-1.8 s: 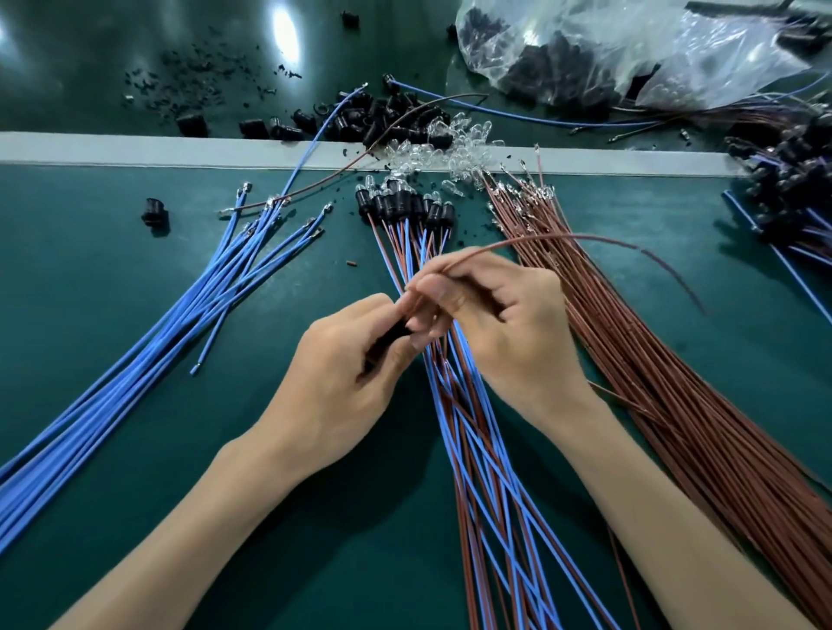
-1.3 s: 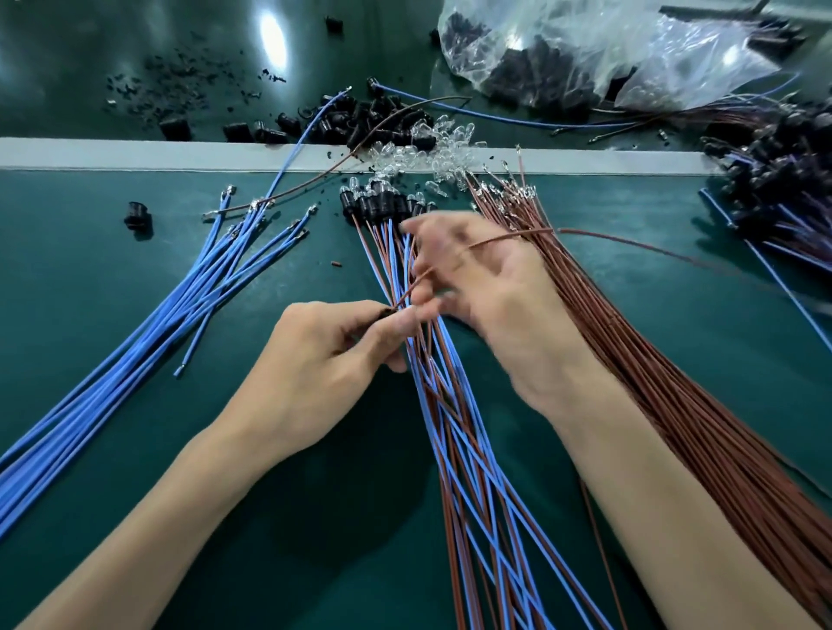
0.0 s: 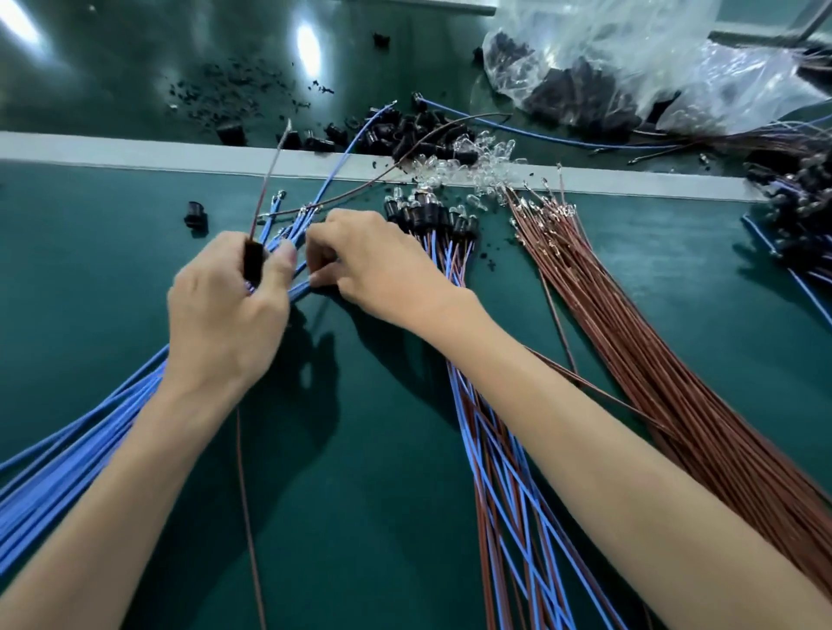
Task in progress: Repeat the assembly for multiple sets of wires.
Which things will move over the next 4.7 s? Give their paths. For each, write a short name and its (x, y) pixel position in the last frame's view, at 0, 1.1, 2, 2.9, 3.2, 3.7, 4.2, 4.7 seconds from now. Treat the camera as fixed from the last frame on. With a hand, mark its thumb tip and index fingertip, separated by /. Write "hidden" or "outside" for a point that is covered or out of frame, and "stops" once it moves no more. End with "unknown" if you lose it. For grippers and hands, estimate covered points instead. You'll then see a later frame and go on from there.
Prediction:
black lamp socket: (254, 261) (397, 326) (419, 338) (433, 349) (431, 347) (432, 351) (435, 334) (436, 330)
brown wire with terminal: (239, 429) (328, 485) (331, 489) (330, 492) (333, 490) (335, 490) (312, 492) (307, 491)
blue wire with terminal: (296, 288) (519, 212) (579, 222) (571, 226) (573, 230) (567, 232) (573, 261) (576, 267)
left hand: (292, 237)/(269, 280) (447, 349)/(408, 357) (437, 340)/(444, 369) (455, 354)/(448, 382) (453, 351)/(444, 384) (462, 354)/(459, 375) (454, 341)/(456, 329) (441, 342)/(456, 341)
right hand: (312, 274)/(313, 264) (446, 278)/(429, 306) (517, 241)/(513, 236) (482, 264)/(485, 264) (485, 260)/(488, 263) (482, 271)/(483, 269) (445, 320)/(451, 321) (458, 311)/(455, 310)

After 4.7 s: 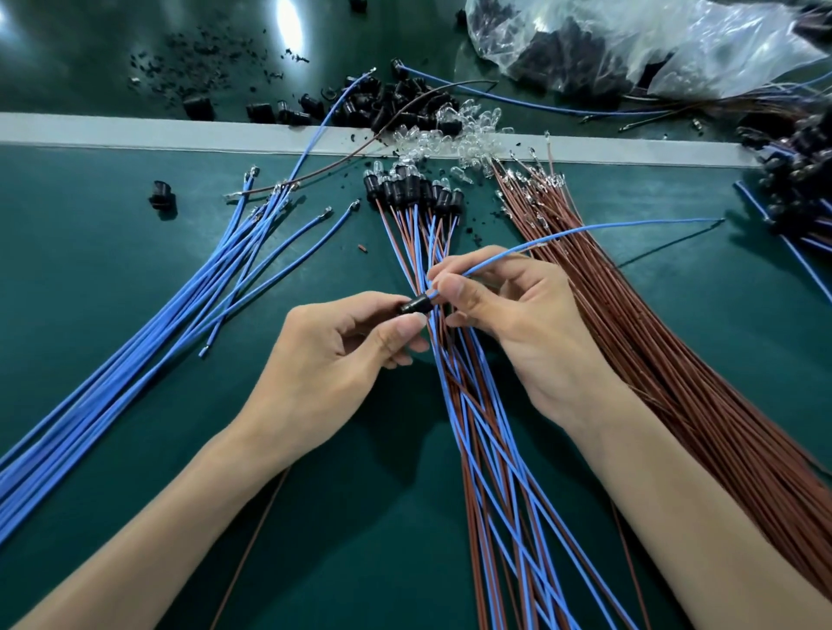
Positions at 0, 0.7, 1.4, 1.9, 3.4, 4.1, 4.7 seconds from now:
black lamp socket: (417, 307) (417, 310) (408, 298) (416, 309) (417, 309) (430, 319) (418, 307)
brown wire with terminal: (285, 477) (280, 472) (278, 471) (283, 467) (312, 461) (343, 470) (320, 467)
blue wire with terminal: (562, 234) (560, 230) (557, 242) (565, 245) (567, 225) (499, 245) (228, 448)
left hand: (422, 319)/(438, 317) (421, 322)/(440, 322) (413, 310)/(417, 304) (422, 318)/(434, 308) (430, 321)/(441, 330) (447, 334)/(452, 330) (427, 322)/(427, 319)
right hand: (439, 285)/(436, 285) (435, 283)/(438, 285) (422, 286)/(436, 289) (418, 291)/(434, 301) (516, 201)/(489, 249) (525, 190)/(460, 214) (519, 211)/(485, 218)

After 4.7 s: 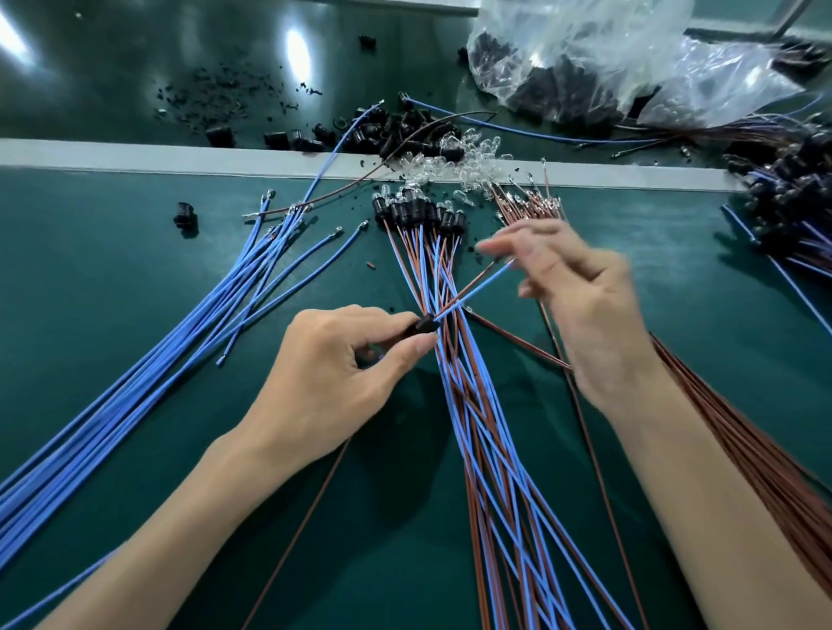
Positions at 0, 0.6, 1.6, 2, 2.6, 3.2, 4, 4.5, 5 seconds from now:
black lamp socket: (424, 325) (367, 309) (363, 314) (350, 323) (349, 321) (352, 321) (355, 322) (356, 323) (353, 328)
brown wire with terminal: (331, 474) (257, 489) hidden hidden hidden hidden hidden hidden hidden
blue wire with terminal: (247, 455) (179, 462) (206, 426) (193, 436) (194, 432) (191, 432) (192, 432) stops
small clear bulb: hidden hidden (436, 308) (449, 291) (422, 301) (424, 305) stops
left hand: (432, 339)/(432, 335) (409, 286)/(419, 293) (419, 297)/(427, 309) (424, 306)/(413, 324) (418, 307)/(413, 323) (423, 305)/(411, 326) (428, 304)/(412, 329) stops
right hand: (517, 237)/(486, 243) (444, 201)/(434, 189) (431, 313)/(430, 314) (453, 289)/(445, 276) (428, 309)/(420, 288) (429, 307)/(418, 286) (429, 302)/(418, 279) (430, 306)/(421, 286) (434, 303)/(418, 297)

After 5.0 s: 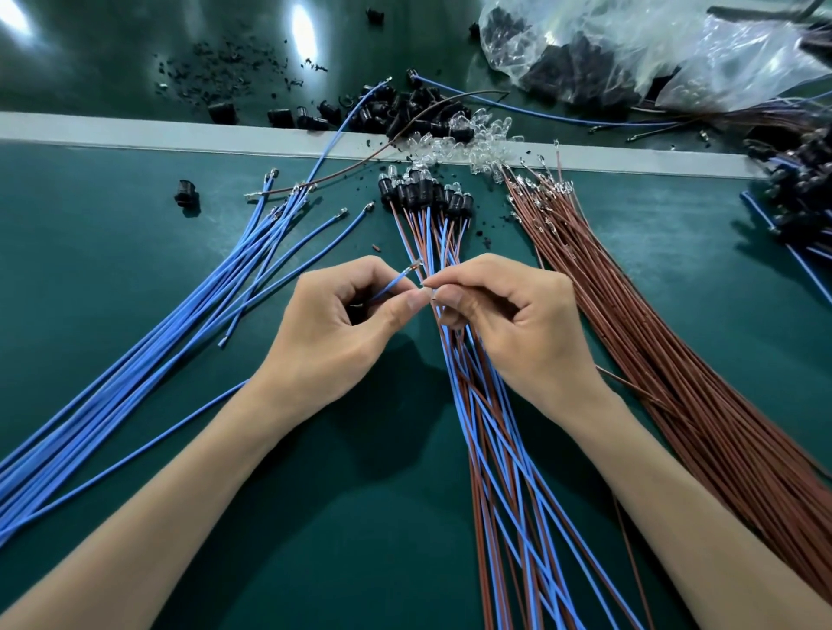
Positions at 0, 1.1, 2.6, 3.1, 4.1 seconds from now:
black lamp socket: (356, 312) hidden (319, 409) (338, 374) (344, 385)
brown wire with terminal: hidden hidden (258, 486) (273, 465) (277, 481)
blue wire with terminal: (198, 413) (202, 420) (233, 461) (244, 430) (248, 444)
small clear bulb: (432, 292) (435, 282) (415, 334) (430, 314) (436, 307)
left hand: (434, 294)/(419, 311) (415, 258)/(424, 261) (424, 370)/(401, 360) (426, 314)/(434, 318) (426, 308)/(429, 326)
right hand: (440, 287)/(423, 281) (431, 288)/(436, 260) (415, 329)/(413, 307) (432, 309)/(430, 288) (434, 307)/(438, 282)

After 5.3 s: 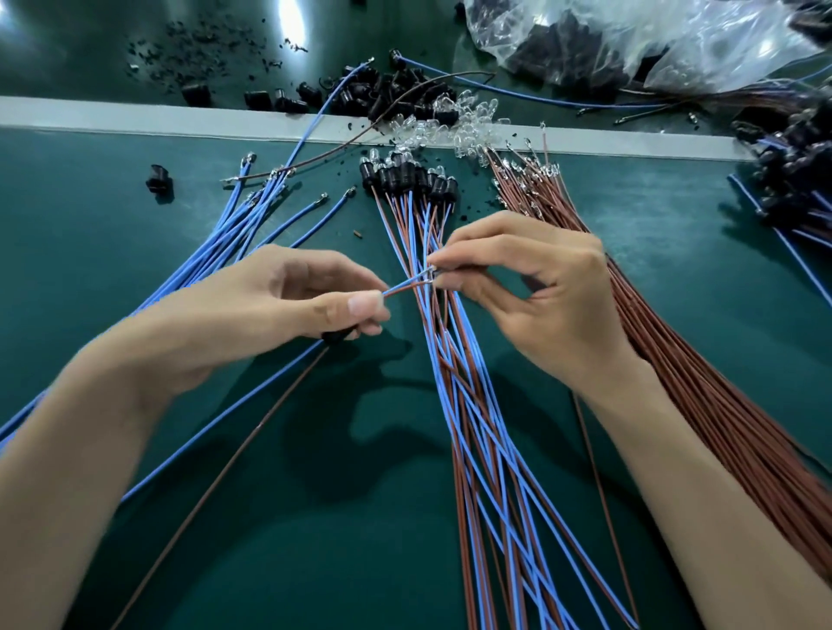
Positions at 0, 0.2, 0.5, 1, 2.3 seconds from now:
black lamp socket: (338, 334) (341, 328) (345, 320) (381, 313) (436, 313)
brown wire with terminal: (241, 449) (251, 428) (245, 427) (195, 446) (225, 427)
blue wire with terminal: (208, 427) (212, 419) (203, 415) (176, 422) (201, 403)
small clear bulb: (438, 273) (462, 262) (468, 260) (448, 285) (462, 311)
left hand: (391, 314)/(400, 309) (374, 321)/(372, 348) (368, 346)/(340, 368) (382, 320)/(387, 357) (420, 314)/(372, 362)
right hand: (437, 271)/(434, 245) (456, 263)/(457, 238) (460, 262)/(461, 236) (440, 291)/(440, 254) (416, 321)/(426, 308)

